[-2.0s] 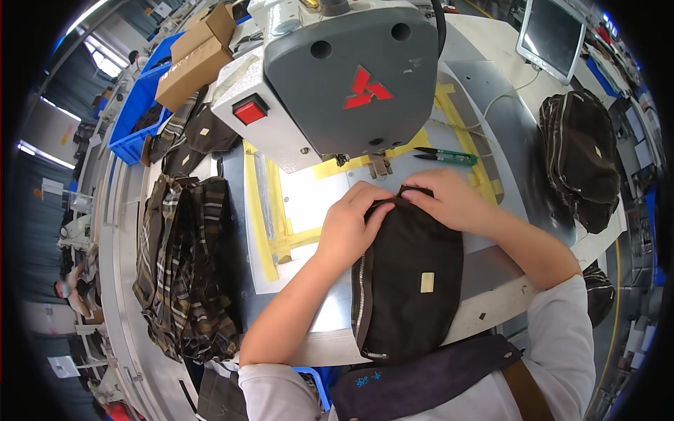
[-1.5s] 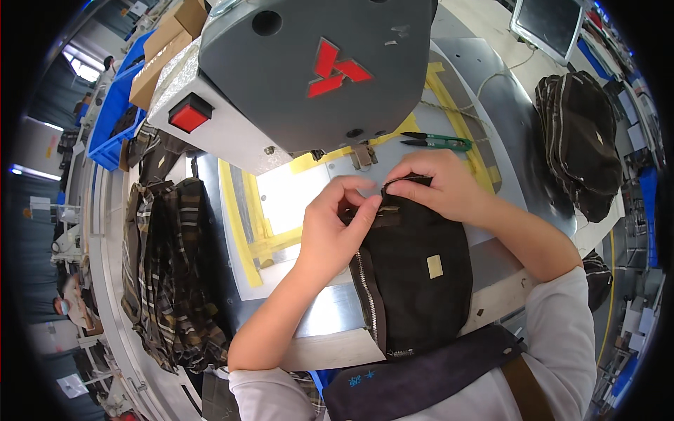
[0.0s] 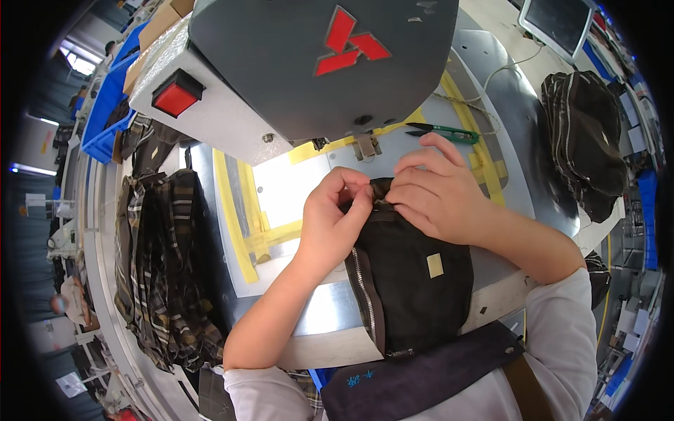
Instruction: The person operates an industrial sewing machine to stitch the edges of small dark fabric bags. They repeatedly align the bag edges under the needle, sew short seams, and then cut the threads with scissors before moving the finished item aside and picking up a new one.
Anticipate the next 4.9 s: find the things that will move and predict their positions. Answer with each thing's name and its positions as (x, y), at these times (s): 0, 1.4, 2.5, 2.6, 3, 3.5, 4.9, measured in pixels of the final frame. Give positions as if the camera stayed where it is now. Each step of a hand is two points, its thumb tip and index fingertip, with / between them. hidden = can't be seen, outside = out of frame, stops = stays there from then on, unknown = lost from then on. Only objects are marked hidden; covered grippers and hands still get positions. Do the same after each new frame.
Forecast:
left hand: (367, 196)/(365, 187) (374, 212)/(379, 204) (380, 234)/(388, 223) (381, 236)/(390, 226) (383, 240)/(395, 232) (380, 220)/(385, 214) (386, 205)/(369, 202)
right hand: (402, 205)/(398, 199) (394, 199)/(399, 193) (402, 218)/(401, 207) (404, 222)/(403, 210) (397, 225)/(402, 215) (397, 208)/(408, 206) (396, 200)/(402, 191)

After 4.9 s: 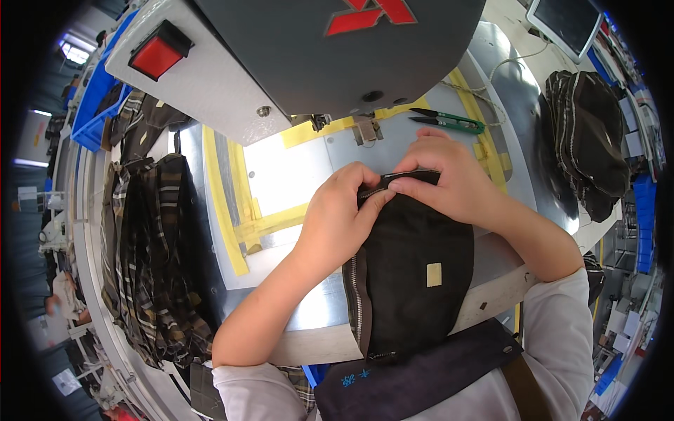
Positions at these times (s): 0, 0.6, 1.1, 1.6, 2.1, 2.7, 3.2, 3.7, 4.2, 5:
dark zippered fabric bag: (409, 269) (411, 268) (408, 268) (408, 266) (405, 250) (409, 229) (413, 245) (413, 249) (407, 239) (412, 233)
left hand: (386, 194)/(368, 190) (385, 199)/(377, 194) (380, 201)/(376, 198) (382, 197)/(378, 197) (351, 160)/(346, 162) (354, 134)/(346, 133) (357, 157)/(354, 153) (361, 160)/(357, 156) (353, 148)/(347, 144) (350, 142)/(347, 141)
right hand: (397, 189)/(403, 179) (398, 189)/(405, 181) (400, 191)/(405, 184) (399, 189)/(405, 182) (380, 156)/(388, 152) (383, 132)/(388, 127) (389, 155)/(399, 148) (393, 161)/(400, 153) (384, 141)/(393, 135) (382, 137)/(387, 136)

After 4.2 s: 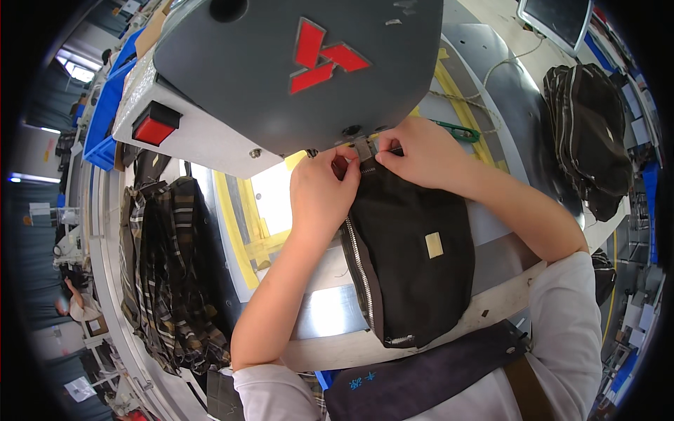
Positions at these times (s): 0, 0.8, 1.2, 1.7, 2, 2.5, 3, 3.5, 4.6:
left hand: (353, 165)/(348, 162) (350, 160)/(348, 159) (352, 162)/(350, 160) (347, 151)/(341, 149) (349, 151)/(342, 147) (354, 160)/(348, 150) (340, 155)/(335, 149) (348, 152)/(332, 159) (336, 171)/(353, 160)
right hand: (382, 157)/(391, 150) (380, 153)/(386, 151) (384, 152)/(388, 151) (377, 144)/(381, 142) (379, 145)/(380, 143) (379, 147)/(382, 142) (372, 142)/(377, 136) (375, 147)/(379, 140) (377, 145)/(380, 141)

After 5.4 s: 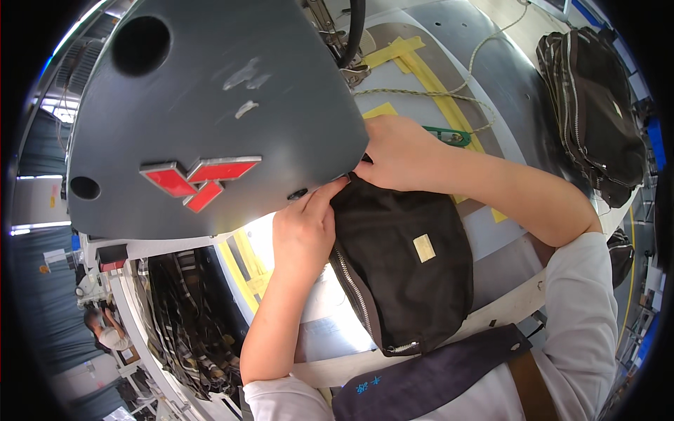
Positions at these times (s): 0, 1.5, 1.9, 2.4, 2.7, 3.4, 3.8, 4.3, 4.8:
left hand: (321, 206)/(339, 184) (360, 208)/(352, 174) (363, 210)/(354, 174) (363, 209)/(352, 173) (363, 210)/(353, 175) (355, 215)/(345, 179) (347, 222)/(342, 187) (352, 216)/(345, 182) (353, 216)/(346, 183)
right hand: (356, 162)/(360, 156) (373, 156)/(371, 152) (374, 159)/(364, 157) (357, 158)/(354, 144) (374, 163)/(367, 156) (382, 181)/(374, 170) (380, 185)/(373, 175) (383, 180)/(374, 169) (382, 179)/(373, 167)

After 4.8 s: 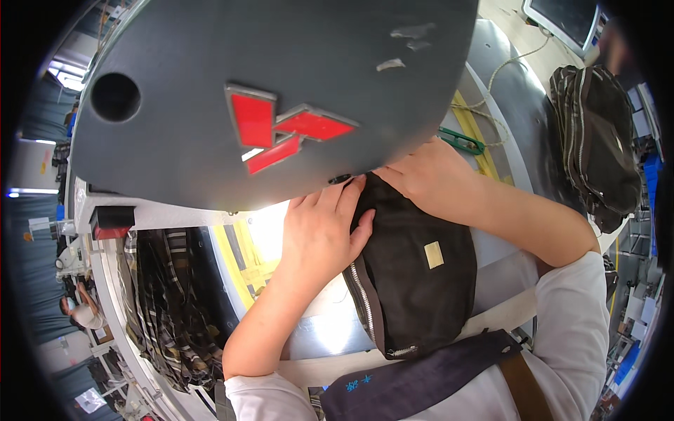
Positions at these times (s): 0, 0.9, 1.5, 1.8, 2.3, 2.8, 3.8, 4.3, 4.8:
dark zippered fabric bag: (412, 263) (411, 263) (409, 256) (410, 255) (410, 256) (410, 262) (407, 254) (408, 256) (430, 292)
left hand: (361, 214)/(359, 179) (362, 214)/(357, 182) (356, 206)/(350, 173) (358, 203)/(352, 171) (357, 209)/(353, 174) (359, 218)/(357, 181) (356, 203)/(348, 173) (359, 204)/(353, 171) (374, 227)/(364, 205)
right hand: (396, 181)/(387, 168) (396, 180)/(390, 169) (394, 167)/(381, 151) (393, 166)/(378, 150) (394, 171)/(382, 155) (397, 185)/(382, 162) (394, 171)/(383, 154) (394, 168)/(381, 152) (411, 228)/(400, 228)

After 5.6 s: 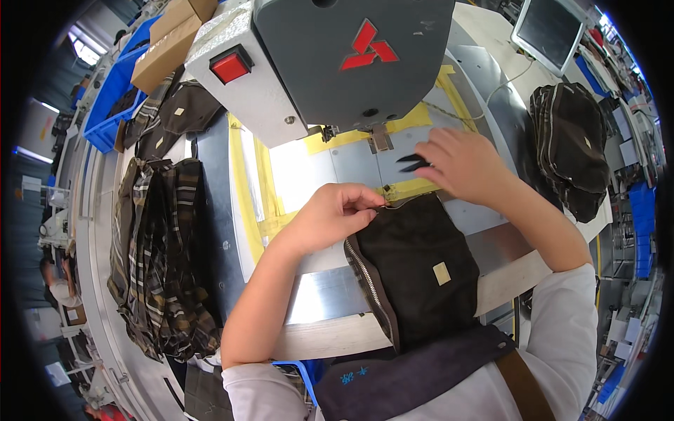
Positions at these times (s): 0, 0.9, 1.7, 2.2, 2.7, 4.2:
dark zippered fabric bag: (415, 269) (412, 267) (380, 273) (385, 272) (390, 274) (579, 145)
left hand: (369, 215)/(378, 206) (377, 217)/(376, 187) (370, 215)/(364, 205) (371, 215)/(373, 203) (374, 226)/(377, 215) (390, 225)/(397, 216)
right hand: (424, 169)/(425, 153) (406, 183)/(408, 173) (392, 196)/(392, 207) (402, 220)/(403, 214) (407, 234)/(411, 232) (592, 131)/(591, 133)

